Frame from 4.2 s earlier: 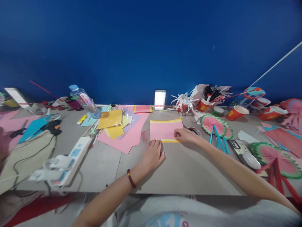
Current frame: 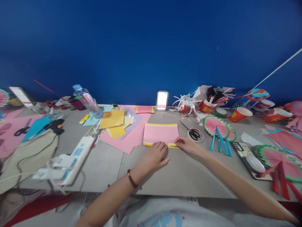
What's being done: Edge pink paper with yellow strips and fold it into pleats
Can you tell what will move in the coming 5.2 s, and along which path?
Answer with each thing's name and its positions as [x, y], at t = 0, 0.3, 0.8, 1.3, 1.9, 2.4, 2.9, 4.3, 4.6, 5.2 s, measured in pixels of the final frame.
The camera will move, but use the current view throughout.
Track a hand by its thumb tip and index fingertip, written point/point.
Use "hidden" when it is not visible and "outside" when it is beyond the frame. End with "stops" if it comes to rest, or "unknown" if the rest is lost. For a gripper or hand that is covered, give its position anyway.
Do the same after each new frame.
short yellow paper strip: [174, 145] [173, 145] [173, 145] [173, 146] [173, 146] [184, 136] [171, 142] [173, 143] [173, 142] [175, 141]
right hand: [176, 144]/[175, 145] [175, 144]/[175, 144] [177, 145]/[176, 144] [176, 145]/[176, 144] [176, 145]/[175, 144] [184, 138]/[182, 138] [173, 140]/[174, 139] [173, 140]/[175, 140] [174, 139]/[175, 139] [179, 137]/[180, 140]

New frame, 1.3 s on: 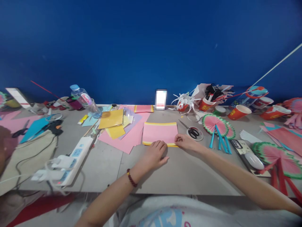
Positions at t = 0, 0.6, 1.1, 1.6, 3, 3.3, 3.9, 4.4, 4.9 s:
short yellow paper strip: [173, 144] [173, 144] [184, 135] [170, 141] [173, 142] [172, 141] [175, 140] stops
right hand: [176, 144]/[176, 143] [176, 144]/[175, 143] [183, 137]/[182, 137] [173, 138]/[174, 138] [172, 139]/[174, 139] [173, 138]/[175, 138] [178, 136]/[180, 139] stops

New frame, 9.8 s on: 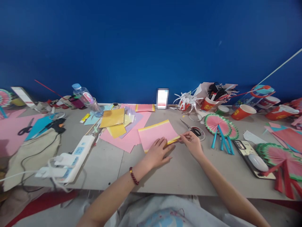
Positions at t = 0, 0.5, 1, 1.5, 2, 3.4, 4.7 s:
pink paper sheet with yellow edges: [158, 135] [158, 135] [158, 135] [158, 135] [158, 135] [158, 135] [165, 143]
left hand: [171, 158]/[173, 144] [171, 158]/[172, 143] [171, 158]/[171, 144] [171, 158]/[172, 143] [171, 158]/[172, 144] [171, 158]/[172, 144] [174, 142]/[170, 149]
right hand: [180, 135]/[183, 137] [179, 135]/[183, 138] [182, 137]/[183, 139] [181, 137]/[182, 140] [182, 137]/[181, 138] [183, 143]/[179, 140] [176, 141]/[174, 144]

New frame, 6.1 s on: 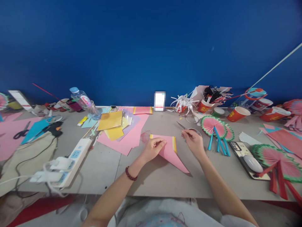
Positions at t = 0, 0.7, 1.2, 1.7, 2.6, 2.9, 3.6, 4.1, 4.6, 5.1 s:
pink paper sheet with yellow edges: [167, 149] [166, 148] [166, 148] [168, 143] [165, 143] [165, 143] [164, 142] [166, 140] [160, 122] [161, 135]
left hand: [166, 142]/[167, 145] [165, 142]/[162, 148] [166, 145]/[162, 150] [161, 142]/[160, 144] [164, 148]/[158, 137] [168, 154]/[160, 139] [169, 165]/[167, 148] [167, 157]/[169, 153] [156, 129]/[158, 126] [155, 138]/[156, 131]
right hand: [184, 132]/[182, 132] [182, 117]/[178, 114] [170, 130]/[166, 127] [165, 135]/[164, 129] [152, 136]/[148, 129] [153, 137]/[149, 129] [168, 128]/[165, 125] [175, 128]/[171, 127] [176, 133]/[168, 131] [174, 153]/[169, 151]

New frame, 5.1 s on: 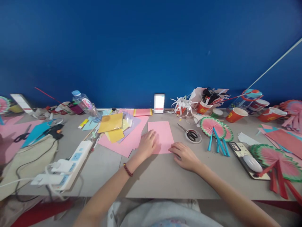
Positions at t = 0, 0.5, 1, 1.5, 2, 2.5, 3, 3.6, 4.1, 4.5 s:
pink paper sheet with yellow edges: [161, 137] [161, 137] [160, 137] [160, 137] [161, 137] [162, 136] [162, 132] stops
left hand: [155, 140]/[156, 133] [160, 145]/[159, 135] [158, 132]/[155, 125] [158, 134]/[154, 125] [161, 157]/[158, 143] [156, 157]/[158, 153] [157, 147]/[159, 143] [155, 145]/[157, 145] [154, 149]/[158, 148] [153, 147]/[156, 147]
right hand: [175, 154]/[169, 152] [162, 134]/[164, 126] [164, 134]/[164, 127] [162, 130]/[163, 123] [162, 130]/[163, 123] [165, 127]/[163, 123] [172, 144]/[169, 139] [172, 145]/[171, 144] [172, 147]/[171, 149] [174, 145]/[173, 147]

